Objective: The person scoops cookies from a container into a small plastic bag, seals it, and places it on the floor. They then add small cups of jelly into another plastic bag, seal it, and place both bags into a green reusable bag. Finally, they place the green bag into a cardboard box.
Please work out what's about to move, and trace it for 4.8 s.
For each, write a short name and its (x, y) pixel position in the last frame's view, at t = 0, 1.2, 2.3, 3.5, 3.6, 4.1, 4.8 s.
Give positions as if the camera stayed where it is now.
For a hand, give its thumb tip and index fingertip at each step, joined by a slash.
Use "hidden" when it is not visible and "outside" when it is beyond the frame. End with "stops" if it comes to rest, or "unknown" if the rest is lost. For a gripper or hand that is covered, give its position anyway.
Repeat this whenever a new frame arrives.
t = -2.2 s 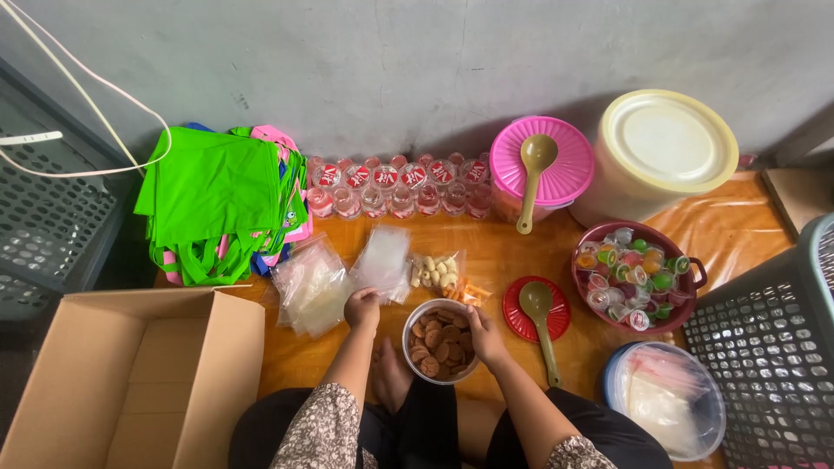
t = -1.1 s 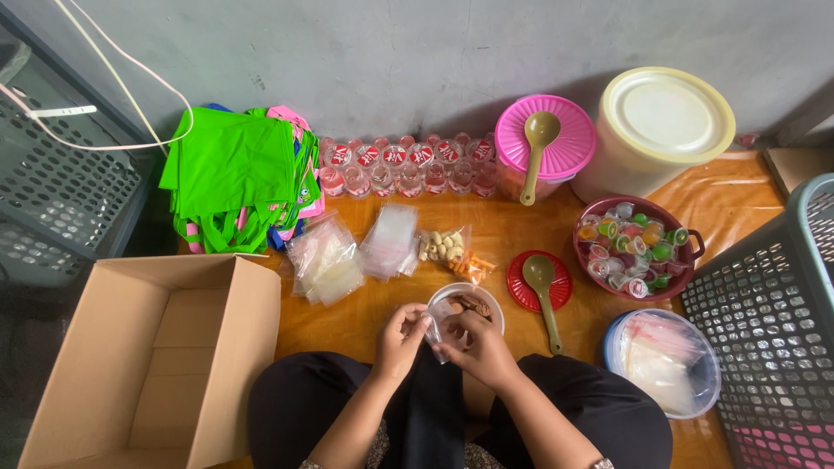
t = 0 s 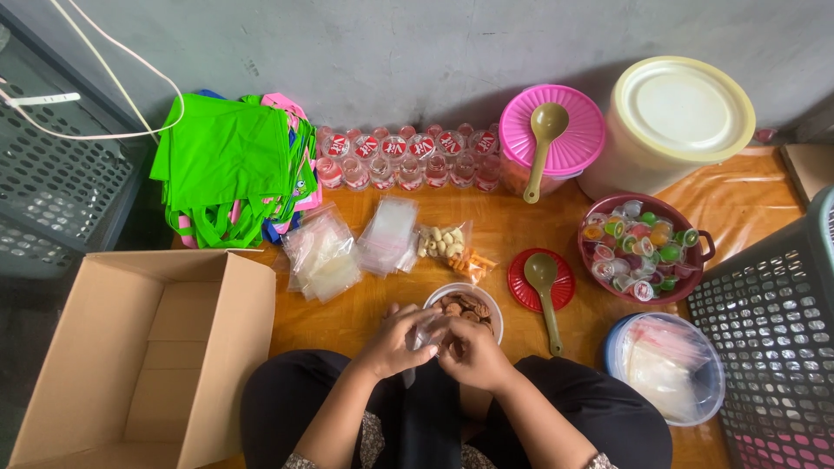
olive green plastic scoop: (545, 293) (545, 293) (539, 291) (487, 309) (489, 308) (478, 311) (480, 314)
small clear zip bag for cookies: (425, 337) (434, 340) (409, 323) (417, 324) stops
left hand: (433, 350)/(440, 313) (434, 374)/(445, 321) (428, 321)/(421, 303) (434, 344)/(422, 303) (434, 343)/(421, 303) (435, 341)/(423, 302) (432, 335)/(418, 298)
right hand: (444, 348)/(429, 337) (425, 373)/(421, 363) (520, 319)/(528, 311) (492, 312)/(491, 307) (495, 309)/(491, 304) (479, 307)/(477, 304) (487, 316)/(488, 307)

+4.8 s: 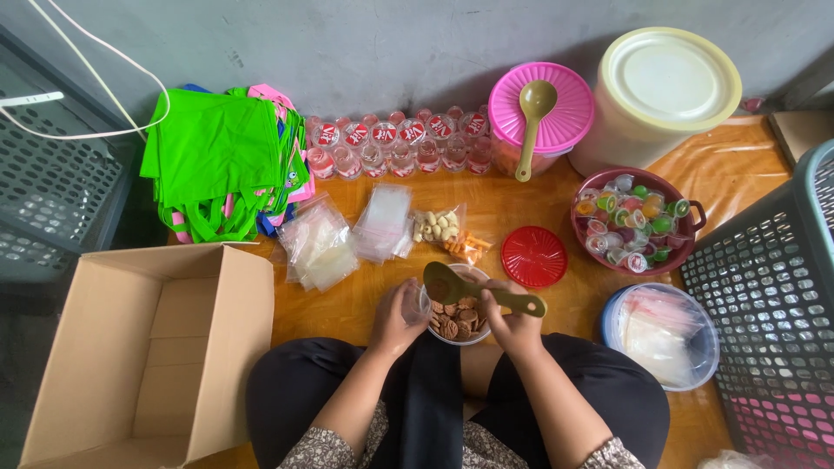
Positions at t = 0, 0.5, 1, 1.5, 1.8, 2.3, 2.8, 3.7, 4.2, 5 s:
olive green plastic scoop: (474, 290) (478, 288) (456, 301) (469, 295) (469, 302) (479, 298) (465, 298) (453, 303) (469, 291) (486, 281)
right hand: (481, 292)/(482, 283) (486, 287)/(483, 281) (454, 295)/(459, 295) (471, 291)/(480, 300) (465, 295)/(475, 303) (493, 271)/(485, 280) (471, 304)/(467, 294) (447, 302)/(457, 306) (477, 284)/(479, 293) (511, 267)/(500, 269)

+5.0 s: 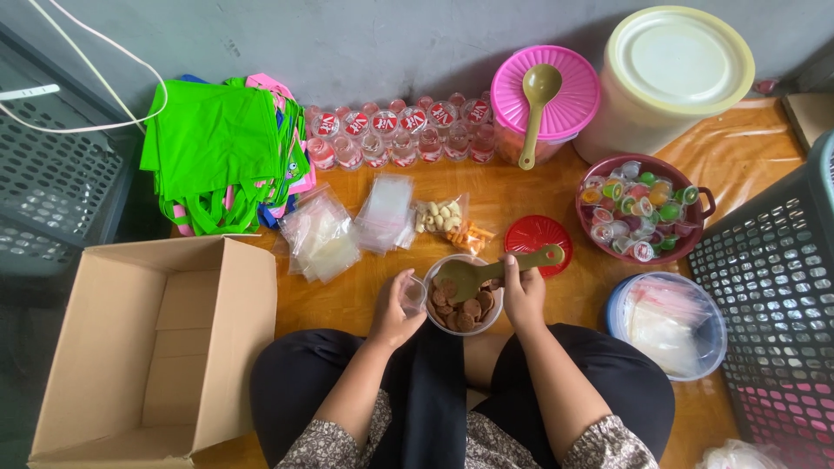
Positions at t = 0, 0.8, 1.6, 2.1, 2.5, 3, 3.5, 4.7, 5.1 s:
olive green plastic scoop: (489, 271) (463, 289) (466, 286) (470, 284) (471, 282) (487, 273) (468, 286) (560, 261) (539, 288)
small clear zip bag for cookies: (412, 294) (405, 292) (426, 313) (428, 314) (418, 304) (415, 300) (413, 299) (386, 278) (386, 275)
left hand: (424, 311)/(412, 271) (419, 305)/(406, 270) (430, 331)/(434, 300) (430, 332)/(437, 296) (423, 323)/(423, 286) (422, 317)/(417, 277) (429, 315)/(418, 279) (386, 274)/(388, 260) (403, 283)/(397, 268)
right hand: (513, 257)/(502, 259) (465, 287)/(469, 286) (472, 278)/(471, 291) (477, 273)/(474, 280) (491, 266)/(482, 270) (510, 263)/(499, 261) (477, 288)/(471, 282) (590, 262)/(576, 268) (537, 248)/(560, 258)

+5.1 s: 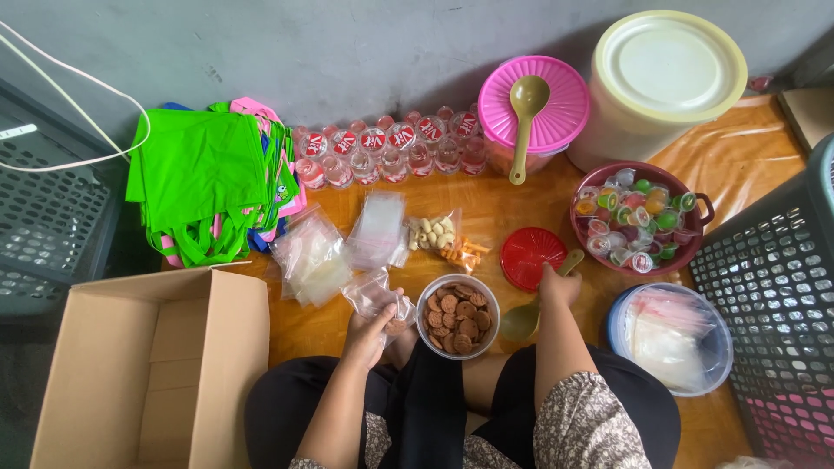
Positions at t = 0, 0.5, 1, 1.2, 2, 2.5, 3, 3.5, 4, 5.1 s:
clear round cookie container: (457, 317) (457, 317) (457, 317) (457, 317) (457, 317) (462, 320) (541, 254) (531, 221) (529, 217) (529, 225)
red ribbed lid: (533, 258) (526, 256) (497, 251) (467, 297) (452, 318) (461, 312) (542, 247) (531, 213) stops
olive green plastic scoop: (538, 302) (538, 313) (528, 290) (505, 336) (456, 328) (445, 306) (530, 236) (517, 204) (530, 214) (532, 213)
small clear zip bag for cookies: (379, 300) (373, 299) (372, 297) (364, 291) (357, 293) (357, 290) (378, 292) (379, 299) (392, 300) (424, 306)
small bag of orange snacks: (464, 253) (464, 253) (464, 253) (464, 253) (464, 253) (464, 253) (474, 237) (469, 230) stops
left hand: (397, 308)/(391, 292) (391, 306)/(383, 287) (398, 308)/(382, 290) (390, 303)/(375, 292) (385, 300)/(370, 291) (383, 300)/(369, 291) (396, 311)/(379, 288) (395, 318)/(379, 295) (410, 329)/(398, 299) (421, 323)/(421, 314)
right hand: (534, 262)/(558, 270) (540, 292)/(555, 291) (504, 277)/(508, 259) (464, 345)/(462, 330) (418, 359)/(408, 355) (445, 348)/(420, 329) (512, 268)/(507, 238) (500, 232)/(498, 209) (518, 249)/(510, 217) (428, 327)/(432, 318)

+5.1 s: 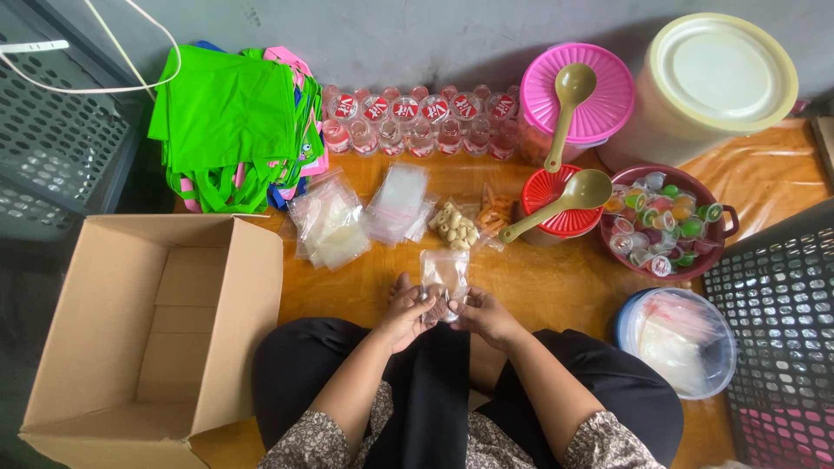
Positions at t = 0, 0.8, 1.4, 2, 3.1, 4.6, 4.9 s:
small clear zip bag for cookies: (443, 281) (442, 299) (452, 294) (458, 296) (451, 301) (445, 305) (443, 305)
left hand: (439, 297)/(438, 289) (441, 312)/(431, 285) (449, 312)/(440, 296) (446, 312)/(440, 307) (458, 335)/(452, 307) (442, 293)/(442, 294) (441, 293)/(440, 291)

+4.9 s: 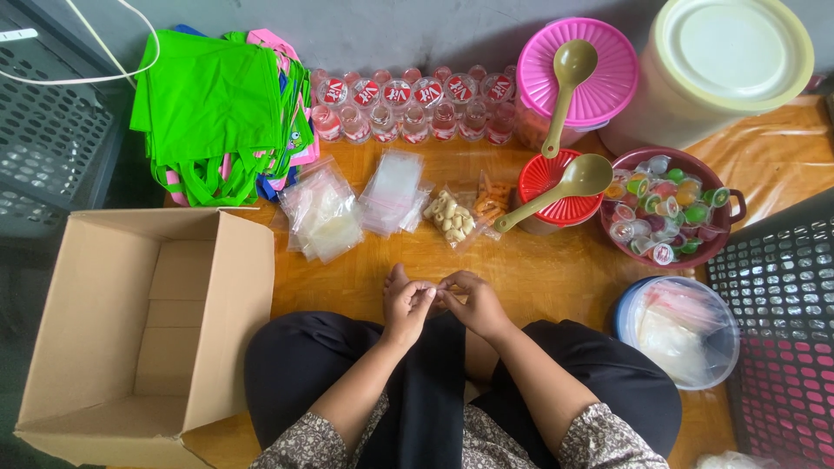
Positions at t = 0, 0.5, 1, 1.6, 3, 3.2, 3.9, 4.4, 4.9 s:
small clear zip bag for cookies: (437, 298) (438, 292) (440, 289) (442, 291) (466, 243) stops
left hand: (434, 286)/(433, 284) (427, 284)/(428, 287) (432, 277)/(434, 279) (426, 273)/(431, 275) (402, 233)/(405, 230) (366, 208)/(366, 205) (392, 206)/(379, 197) (415, 228)/(417, 226) (411, 226)/(408, 224)
right hand: (439, 293)/(439, 290) (447, 287)/(447, 287) (455, 282)/(468, 283) (444, 311)/(444, 285) (481, 255)/(482, 251) (480, 253)/(480, 251) (476, 255)/(474, 251) stops

